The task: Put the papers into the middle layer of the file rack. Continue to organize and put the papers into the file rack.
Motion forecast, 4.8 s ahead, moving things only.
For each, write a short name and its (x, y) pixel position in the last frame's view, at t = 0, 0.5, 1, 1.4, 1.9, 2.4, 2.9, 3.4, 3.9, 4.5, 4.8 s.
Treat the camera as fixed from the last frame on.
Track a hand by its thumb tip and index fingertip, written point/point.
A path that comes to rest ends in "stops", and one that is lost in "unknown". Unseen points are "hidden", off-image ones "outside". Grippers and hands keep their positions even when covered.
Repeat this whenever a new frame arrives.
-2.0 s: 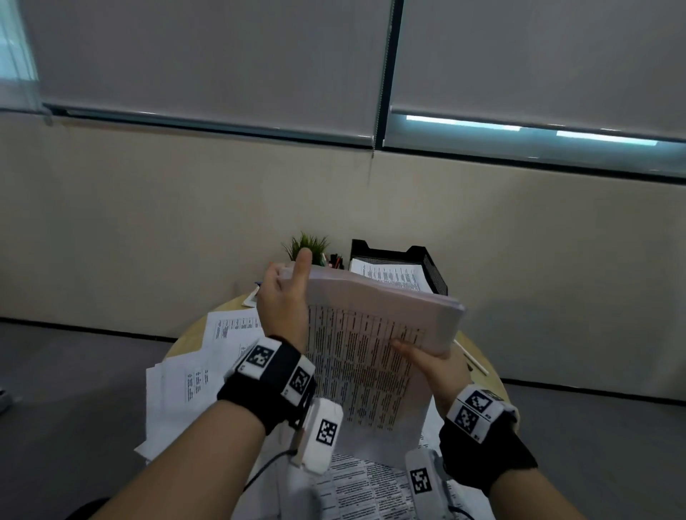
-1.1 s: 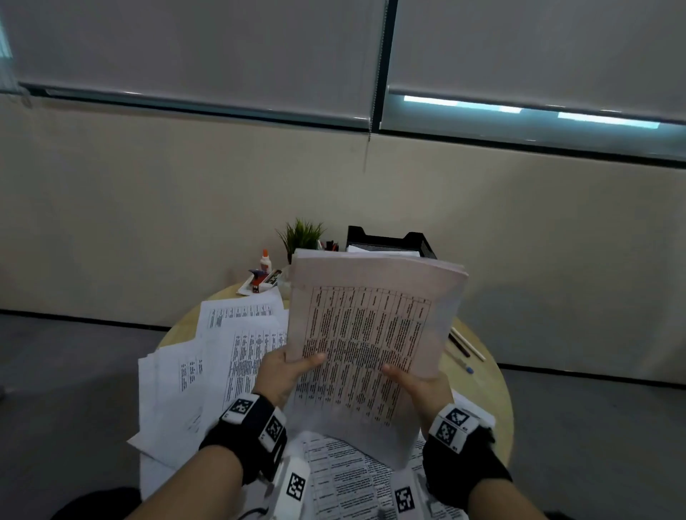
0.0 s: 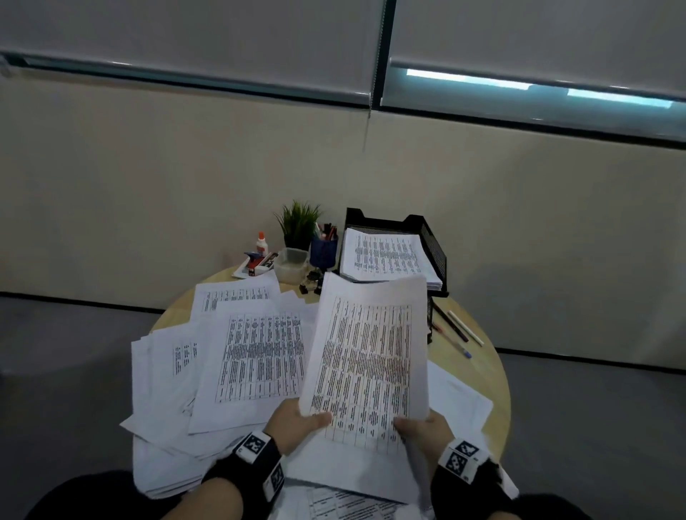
squared stack of printed papers: (364, 375) (381, 359) (378, 319) (384, 297) (385, 296) (385, 295) (392, 307) stops
bunch of loose printed papers: (352, 507) (352, 507) (352, 507) (352, 507) (352, 507) (352, 507) (352, 507) (383, 471) (402, 488) (402, 461) (397, 456)
left hand: (334, 414)/(333, 411) (325, 422)/(344, 395) (333, 373)/(344, 349) (344, 320)/(344, 312) unknown
right hand: (397, 426)/(402, 420) (399, 416)/(410, 421) (406, 369)/(412, 369) (424, 340)/(412, 327) unknown

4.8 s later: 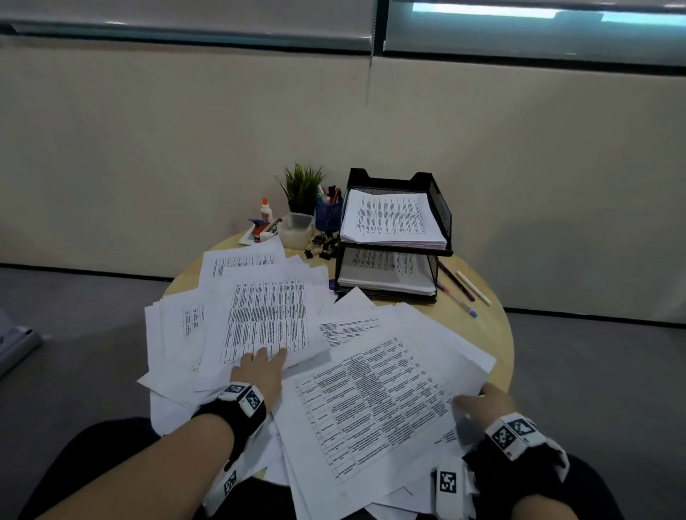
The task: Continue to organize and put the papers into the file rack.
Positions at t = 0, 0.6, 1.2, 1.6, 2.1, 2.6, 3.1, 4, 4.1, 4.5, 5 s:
bunch of loose printed papers: (373, 405) (369, 389) (360, 382) (370, 384) (358, 360) (383, 378) (383, 377) (389, 381) (390, 383) (368, 389) (343, 370)
left hand: (274, 371)/(281, 343) (343, 410)/(353, 381) (319, 368)/(289, 355) (324, 376)/(313, 366) (306, 380)/(307, 364) (302, 367)/(295, 361) (277, 375)/(263, 373) (264, 378)/(270, 363) (263, 399)/(263, 393) (316, 369)/(301, 368) (283, 386)/(286, 366)
right hand: (459, 405)/(461, 400) (462, 391)/(461, 391) (439, 415)/(461, 414) (439, 413)/(460, 404) (456, 383)/(486, 392) (440, 403)/(445, 397) (451, 413)/(457, 410) (449, 427)/(467, 431) (468, 417)/(491, 408) (438, 429)/(436, 423) (458, 404)/(473, 397)

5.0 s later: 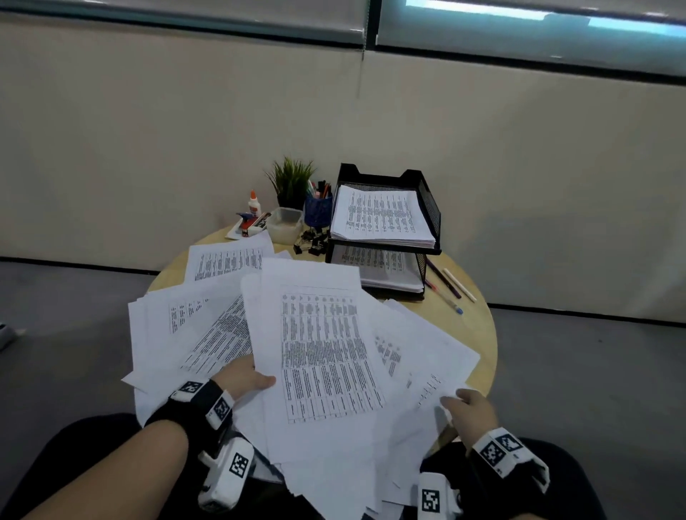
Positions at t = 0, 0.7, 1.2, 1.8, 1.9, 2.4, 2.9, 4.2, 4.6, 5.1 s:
bunch of loose printed papers: (332, 367) (325, 369) (326, 368) (323, 366) (323, 366) (360, 370) (351, 371) (349, 381) (348, 373) (335, 365)
left hand: (272, 383)/(275, 363) (270, 387)/(262, 372) (268, 381)/(264, 370) (267, 381)/(262, 373) (268, 383)/(261, 374) (264, 375)/(262, 381) (279, 397)/(271, 385) (273, 374)/(270, 369) (276, 363)/(274, 363) (286, 372)/(280, 359)
right hand: (444, 399)/(457, 392) (434, 403)/(446, 402) (465, 378)/(458, 391) (605, 287)/(598, 296) (605, 276)/(600, 283) (474, 367)/(474, 372) (422, 408)/(421, 419) (425, 393)/(437, 406) (440, 386)/(449, 391) (427, 365)/(424, 362)

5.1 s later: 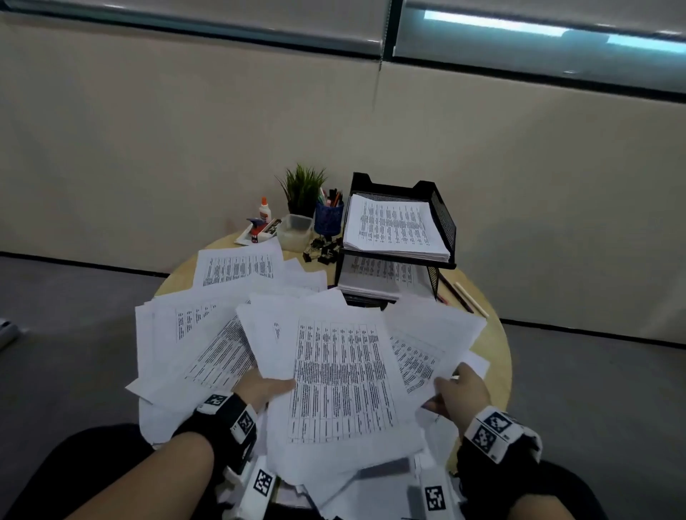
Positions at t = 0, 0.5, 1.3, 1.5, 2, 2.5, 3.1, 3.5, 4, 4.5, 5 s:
bunch of loose printed papers: (345, 381) (360, 360) (361, 350) (359, 350) (327, 378) (332, 380) (345, 381) (343, 381) (329, 382) (355, 383) (354, 389)
left hand: (294, 386)/(287, 371) (292, 369)/(286, 367) (290, 368)/(284, 370) (284, 368)/(279, 373) (260, 372)/(260, 381) (268, 371)/(265, 373) (311, 375)/(292, 368) (286, 383)/(278, 372) (268, 387)/(261, 381) (265, 375)/(254, 380) (267, 386)/(256, 382)
right hand: (441, 384)/(438, 381) (470, 343)/(460, 338) (477, 320)/(469, 326) (486, 318)/(477, 322) (543, 272)/(535, 273) (575, 227)/(572, 221) (416, 353)/(413, 353) (443, 402)/(465, 402) (432, 405)/(435, 404) (502, 317)/(500, 328) (570, 203)/(572, 217)

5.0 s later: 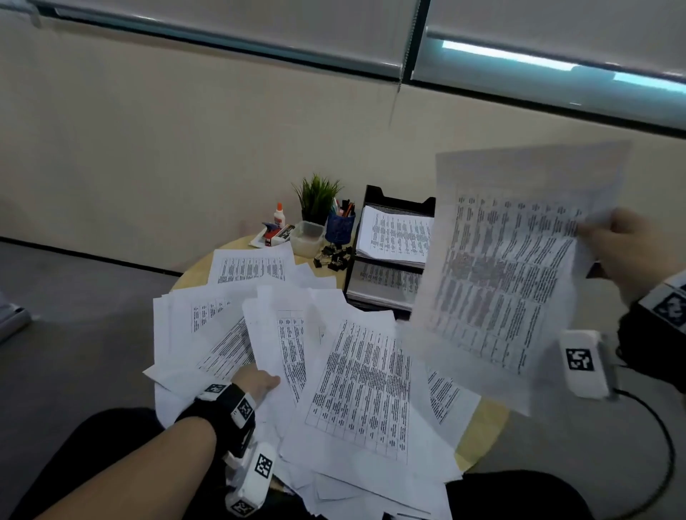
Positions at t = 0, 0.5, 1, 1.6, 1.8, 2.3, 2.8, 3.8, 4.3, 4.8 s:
bunch of loose printed papers: (359, 391) (384, 390) (363, 399) (356, 395) (358, 378) (388, 280) (378, 291) (397, 288) (399, 294) (398, 281)
left hand: (276, 382)/(265, 378) (280, 353)/(277, 359) (284, 346)/(287, 363) (316, 383)/(312, 362) (323, 373)/(317, 352) (336, 292)/(335, 269) (350, 277)/(340, 261) (359, 267)/(350, 264) (367, 267)/(362, 262) (361, 265)/(351, 264)
right hand: (574, 223)/(576, 235) (455, 340)/(453, 342) (414, 390)/(432, 393) (418, 399)/(439, 379) (413, 380)/(430, 384) (441, 294)/(442, 277) (409, 298)/(418, 288) (443, 264)/(476, 246) (482, 242)/(488, 213) (424, 285)/(424, 280)

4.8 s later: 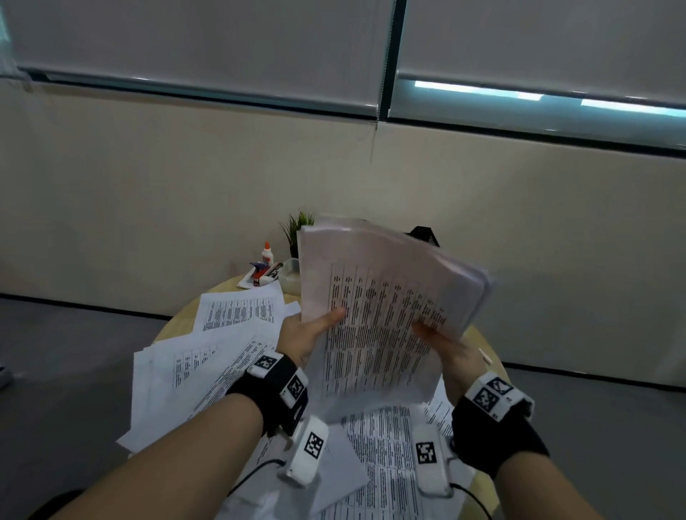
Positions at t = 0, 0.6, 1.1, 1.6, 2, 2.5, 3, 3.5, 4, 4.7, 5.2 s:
bunch of loose printed papers: (383, 324) (385, 339) (391, 342) (387, 341) (392, 335) (394, 342) (388, 445) (382, 456) (379, 454) (392, 456) (383, 472)
single printed sheet: hidden hidden hidden hidden hidden hidden (303, 431) (291, 446) (289, 457) (310, 418) (364, 452)
left hand: (344, 309)/(334, 308) (349, 307)/(343, 301) (339, 245)/(339, 243) (350, 312)/(340, 293) (350, 328)/(343, 316) (349, 359)/(343, 346) (293, 461)/(271, 400) (261, 437)/(271, 427) (278, 487)/(274, 417) (352, 454)/(344, 458) (406, 454)/(401, 482)
right hand: (409, 328)/(411, 320) (420, 328)/(425, 317) (421, 328)/(424, 322) (429, 331)/(421, 321) (417, 347)/(424, 334) (421, 371)/(420, 371) (412, 462)/(423, 455) (417, 470)/(419, 462) (429, 468)/(436, 411) (421, 446)/(411, 439) (414, 427)/(407, 430)

